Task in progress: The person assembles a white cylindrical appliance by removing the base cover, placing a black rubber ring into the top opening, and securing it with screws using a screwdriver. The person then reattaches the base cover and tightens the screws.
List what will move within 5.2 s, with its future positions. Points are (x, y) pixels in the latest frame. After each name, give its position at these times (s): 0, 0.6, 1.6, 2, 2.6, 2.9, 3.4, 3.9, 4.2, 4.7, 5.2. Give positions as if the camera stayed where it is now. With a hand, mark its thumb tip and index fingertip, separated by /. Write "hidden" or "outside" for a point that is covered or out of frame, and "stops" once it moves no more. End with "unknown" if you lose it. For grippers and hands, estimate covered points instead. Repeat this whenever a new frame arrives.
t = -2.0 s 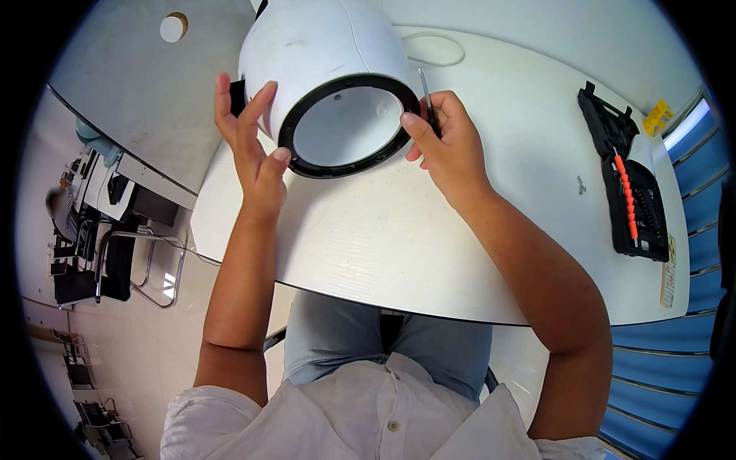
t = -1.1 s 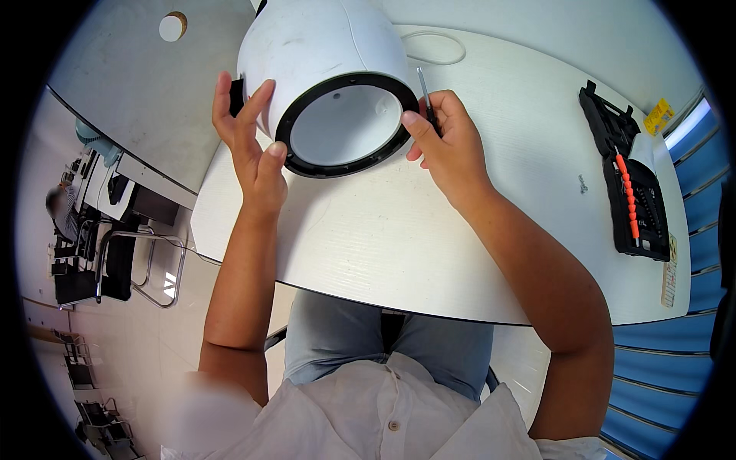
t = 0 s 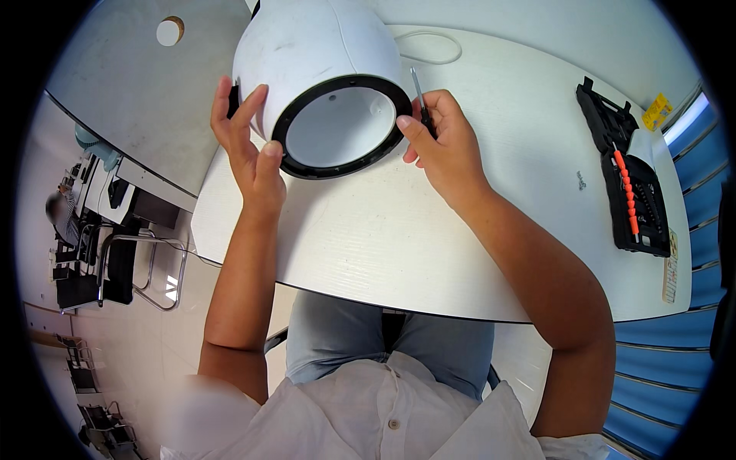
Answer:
white water dispenser body: (320, 67) (308, 57) (300, 30) outside (388, 60) (312, 34) (310, 12) (282, 9) outside outside (94, 46)
black ring: (342, 127) (350, 129) (411, 12) outside outside outside hidden outside hidden hidden hidden
black-handled screwdriver: (424, 110) (428, 116) outside hidden outside hidden hidden hidden hidden hidden hidden
left hand: (277, 141)/(259, 83) (287, 151)/(219, 90) (236, 71)/(261, 49) (237, 93)/(278, 63) (110, 184)/(190, 147) unknown
right hand: (400, 118)/(410, 117) (399, 128)/(411, 101) outside unknown

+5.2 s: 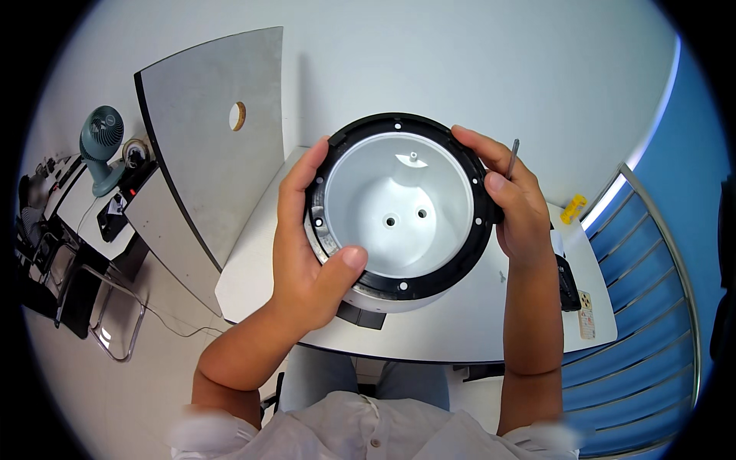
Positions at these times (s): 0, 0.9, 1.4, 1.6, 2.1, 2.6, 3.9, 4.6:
black ring: (398, 205) (393, 222) (395, 223) (396, 225) (393, 225) (392, 229) stops
black-handled screwdriver: (507, 181) (514, 199) (516, 198) (517, 201) (516, 202) (514, 208) stops
left hand: (365, 244)/(319, 143) (354, 277)/(298, 163) (350, 274)/(304, 161) (347, 271)/(305, 158) (325, 257)/(293, 169) (320, 256)/(300, 172) (318, 254)/(304, 173) unknown
right hand: (487, 177)/(454, 135) (494, 205)/(466, 149) (499, 215)/(472, 152) (501, 218)/(473, 155) (500, 221)/(473, 156) (494, 234)/(473, 158) (500, 243)/(473, 157) (499, 244)/(475, 161)

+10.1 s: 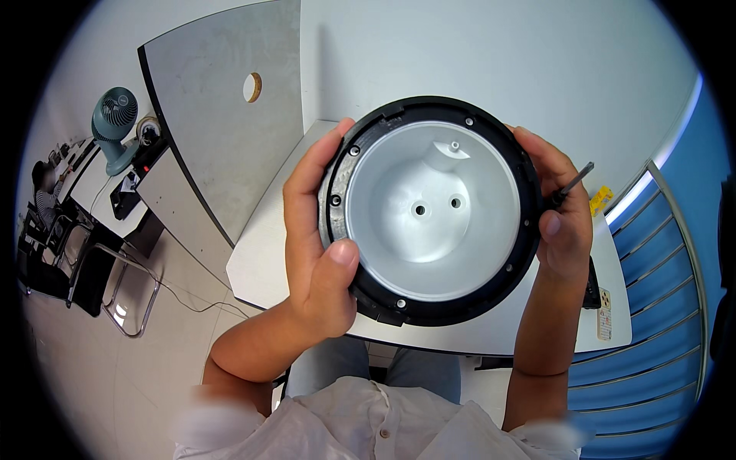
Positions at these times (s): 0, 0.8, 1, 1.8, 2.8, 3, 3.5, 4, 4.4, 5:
white water dispenser body: (429, 212) (428, 212) (427, 212) (425, 212) (425, 213) (427, 209) (429, 185) (425, 157) stops
black ring: (432, 212) (431, 211) (431, 211) (427, 211) (427, 212) (430, 206) (434, 147) (434, 86) stops
black-handled screwdriver: (560, 194) (561, 195) (560, 195) (557, 193) (557, 195) (557, 188) (542, 134) (510, 95) stops
right hand: (548, 225)/(510, 134) (543, 223)/(510, 135) (543, 221)/(510, 133) (542, 216)/(508, 132) (538, 215)/(506, 131) (536, 207)/(507, 127) (523, 134)/(497, 87) (499, 82)/(475, 65) stops

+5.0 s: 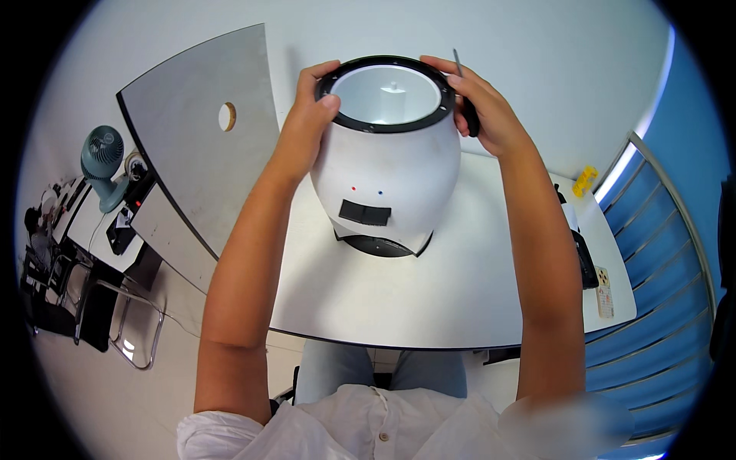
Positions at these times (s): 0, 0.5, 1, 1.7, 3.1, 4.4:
black ring: (385, 94) (384, 77) (390, 77) (381, 72) (394, 76) (391, 78)
black-handled screwdriver: (466, 95) (453, 91) (454, 92) (522, 238) (473, 52) (399, 62)
left hand: (336, 96)/(337, 66) (336, 65)/(347, 58) (347, 60)/(354, 59) (338, 58)/(354, 59) (350, 66)/(357, 63) (364, 72)/(359, 67)
right hand: (450, 75)/(426, 63) (439, 70)/(419, 63) (442, 69)/(425, 65) (519, 241)/(518, 244) (450, 65)/(452, 70) (396, 86)/(403, 89)

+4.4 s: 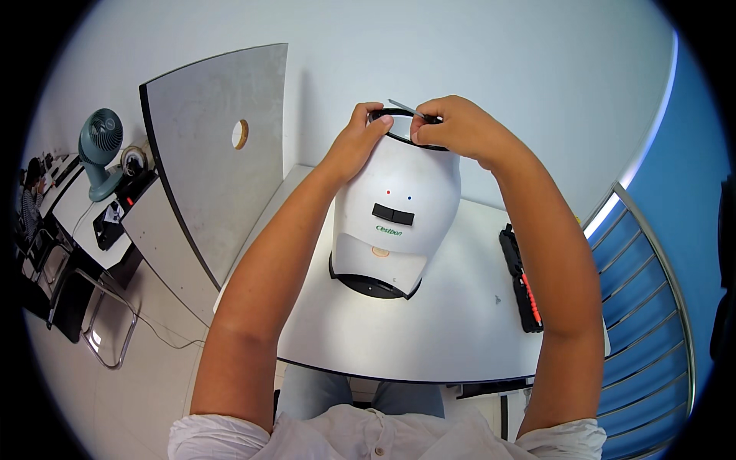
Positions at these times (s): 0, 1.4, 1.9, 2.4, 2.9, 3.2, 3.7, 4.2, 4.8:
white water dispenser body: (396, 204) (394, 204) (397, 203) (397, 210) (405, 222) (407, 224) (402, 224) (398, 217) (402, 215)
black ring: (412, 129) (413, 128) (415, 128) (411, 141) (413, 171) (413, 181) (409, 183) (406, 175) (409, 173)
black-handled screwdriver: (424, 116) (436, 93) (477, 148) (483, 163) (502, 183) (506, 190) (504, 189) (499, 184) (499, 182)
left hand: (388, 118)/(379, 110) (386, 117)/(379, 109) (386, 116)/(379, 109) (374, 134)/(367, 109) (397, 202)/(349, 119) (400, 220)/(360, 124) (342, 163)/(364, 135) (354, 157)/(366, 131) (362, 159)/(378, 123)
right hand: (419, 140)/(424, 142) (431, 118)/(435, 121) (457, 132)/(449, 126) (460, 146)/(452, 133) (471, 169)/(458, 143) (472, 179)/(460, 148) (470, 179)/(456, 147) (465, 173)/(452, 145) (465, 171)/(453, 145)

